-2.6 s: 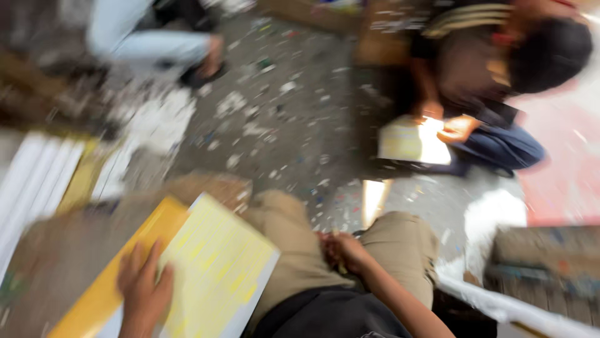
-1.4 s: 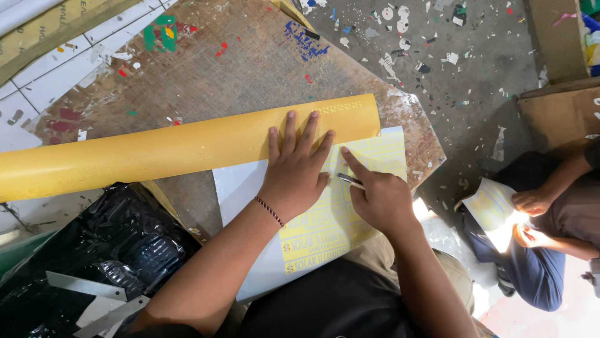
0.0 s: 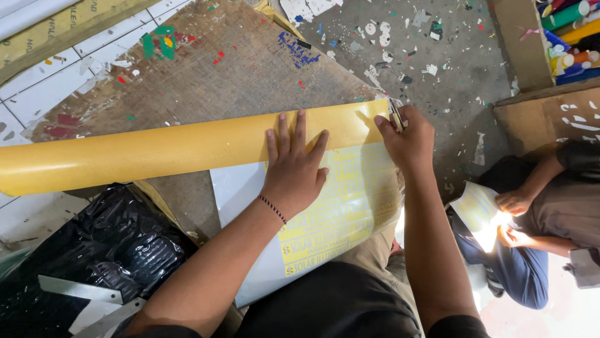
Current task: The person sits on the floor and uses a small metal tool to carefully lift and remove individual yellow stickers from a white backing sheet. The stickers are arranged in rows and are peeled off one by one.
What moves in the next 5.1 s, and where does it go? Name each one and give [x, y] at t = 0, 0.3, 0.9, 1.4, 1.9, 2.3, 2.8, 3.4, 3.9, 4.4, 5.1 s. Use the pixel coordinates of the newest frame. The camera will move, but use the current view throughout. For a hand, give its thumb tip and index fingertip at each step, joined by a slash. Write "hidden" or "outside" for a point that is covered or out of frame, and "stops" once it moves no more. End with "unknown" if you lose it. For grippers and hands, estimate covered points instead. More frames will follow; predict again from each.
small metal craft knife: [397, 116] [401, 110] [348, 111] [349, 114] [350, 114] [350, 115] [351, 113] [352, 113] [354, 113] [357, 111] [364, 159]
right hand: [379, 119]/[396, 119] [392, 108]/[400, 112] [335, 112]/[347, 110] [335, 114]/[347, 110] [336, 113]/[349, 110] [336, 113]/[348, 110] [337, 112]/[349, 109] [335, 114]/[348, 108] [336, 114]/[350, 110] [340, 113]/[351, 111] [355, 157]/[361, 154]

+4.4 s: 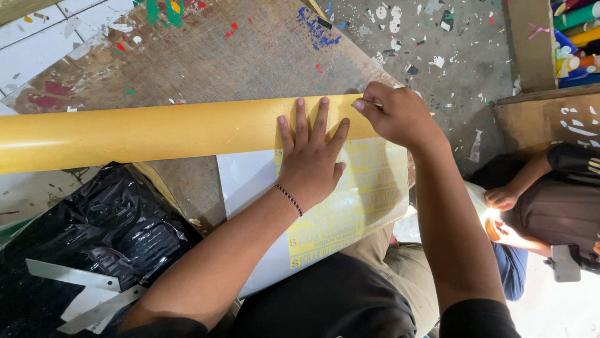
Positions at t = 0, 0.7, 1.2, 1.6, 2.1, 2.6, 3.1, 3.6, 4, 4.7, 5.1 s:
small metal craft knife: [375, 103] [379, 154] [376, 146] [373, 145] [369, 145] [367, 144] [367, 144] [370, 143] [394, 135] [375, 168] [379, 169]
left hand: [340, 166]/[344, 121] [343, 164]/[345, 122] [346, 161]/[345, 122] [344, 160]/[342, 118] [342, 163]/[342, 136] [341, 160]/[339, 139] [342, 158]/[342, 149] [343, 150]/[346, 142] [347, 151]/[346, 144] [344, 160]/[345, 126] [343, 161]/[347, 116]
right hand: [358, 105]/[368, 103] [370, 152]/[376, 148] [367, 150]/[376, 144] [366, 149]/[372, 144] [365, 149]/[371, 145] [365, 148]/[372, 145] [364, 148]/[371, 145] [366, 147]/[372, 144] [392, 139]/[395, 137] [375, 166]/[357, 142] [376, 166]/[363, 141]

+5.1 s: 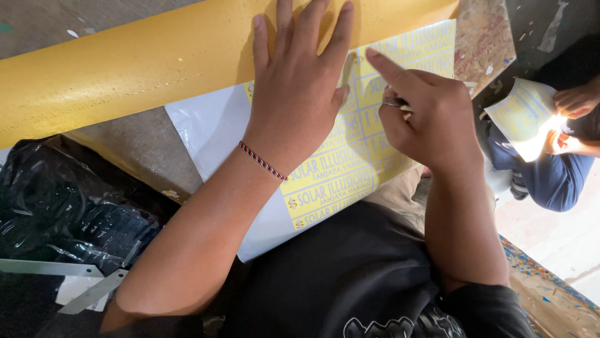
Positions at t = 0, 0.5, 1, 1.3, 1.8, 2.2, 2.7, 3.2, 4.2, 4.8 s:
small metal craft knife: [396, 102] [395, 103] [396, 104] [402, 99] outside outside outside outside outside outside
left hand: [343, 91]/[346, 12] [343, 94]/[340, 30] [343, 95]/[343, 34] [350, 94]/[347, 29] [359, 93]/[345, 30] [350, 90]/[340, 30] [333, 80]/[348, 31] [332, 85]/[348, 32] [339, 90]/[348, 28] [341, 90]/[348, 27]
right hand: [391, 97]/[373, 56] [386, 93]/[379, 52] [387, 98]/[383, 54] [386, 101]/[387, 60] outside outside outside outside outside outside

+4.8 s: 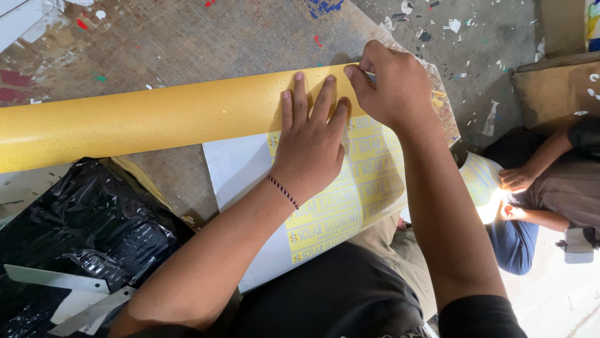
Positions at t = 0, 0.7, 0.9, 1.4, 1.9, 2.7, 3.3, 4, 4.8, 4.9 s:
small metal craft knife: [369, 77] [369, 77] [369, 78] [382, 79] [385, 120] [385, 121] [381, 121] [384, 116] [405, 127] [401, 144]
left hand: [338, 142]/[343, 102] [337, 142]/[343, 101] [337, 141]/[342, 101] [336, 142]/[342, 101] [335, 136]/[346, 100] [342, 141]/[350, 124] [342, 139]/[355, 123] [345, 137]/[360, 122] [341, 142]/[353, 102] [339, 142]/[352, 104]
right hand: [350, 69]/[370, 70] [349, 70]/[370, 69] [350, 71]/[370, 70] [361, 71]/[381, 75] [369, 119]/[382, 118] [370, 119]/[383, 118] [372, 119]/[383, 115] [377, 115]/[387, 110] [393, 123]/[394, 116] [386, 138]/[379, 121]

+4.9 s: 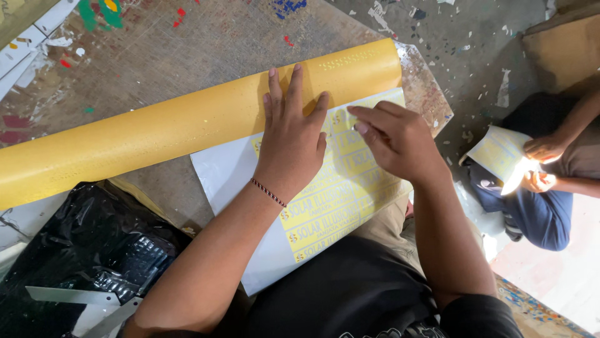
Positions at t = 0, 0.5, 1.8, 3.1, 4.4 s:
small metal craft knife: [377, 131] [396, 132] [340, 64] stops
left hand: [319, 136]/[325, 96] [311, 131]/[324, 97] [333, 145]/[322, 96] stops
right hand: [361, 126]/[352, 110] [380, 126]/[371, 109] [323, 65]/[338, 59] stops

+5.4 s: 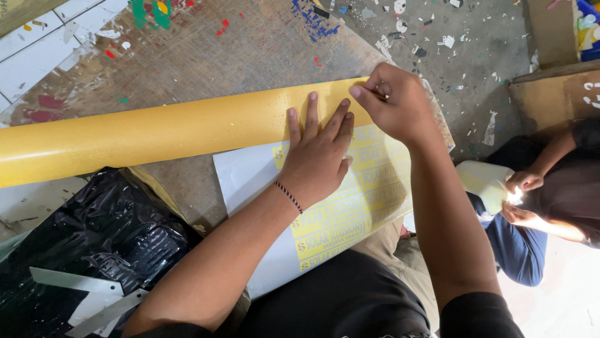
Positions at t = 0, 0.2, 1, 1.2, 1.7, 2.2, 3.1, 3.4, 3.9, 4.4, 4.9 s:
small metal craft knife: [379, 94] [397, 123] [381, 162] [376, 160] [373, 157] [373, 157] [372, 158] [373, 157] [358, 165] [343, 173] [388, 159]
left hand: [347, 161]/[347, 116] [345, 161]/[347, 116] [346, 155]/[350, 150] [351, 156]/[343, 160] [353, 158]/[343, 162] [352, 158]/[343, 161] [350, 157]/[351, 155] [354, 157]/[352, 156] [337, 164]/[351, 146] [321, 163]/[332, 133] [335, 165]/[356, 133]
right hand: [357, 91]/[373, 96] [374, 117]/[389, 121] [371, 165]/[371, 155] [371, 162]/[370, 154] [370, 160]/[369, 152] [370, 159]/[370, 152] [369, 160]/[368, 152] [369, 161]/[370, 155] [356, 174]/[356, 162] [343, 185]/[347, 171] [382, 165]/[385, 155]

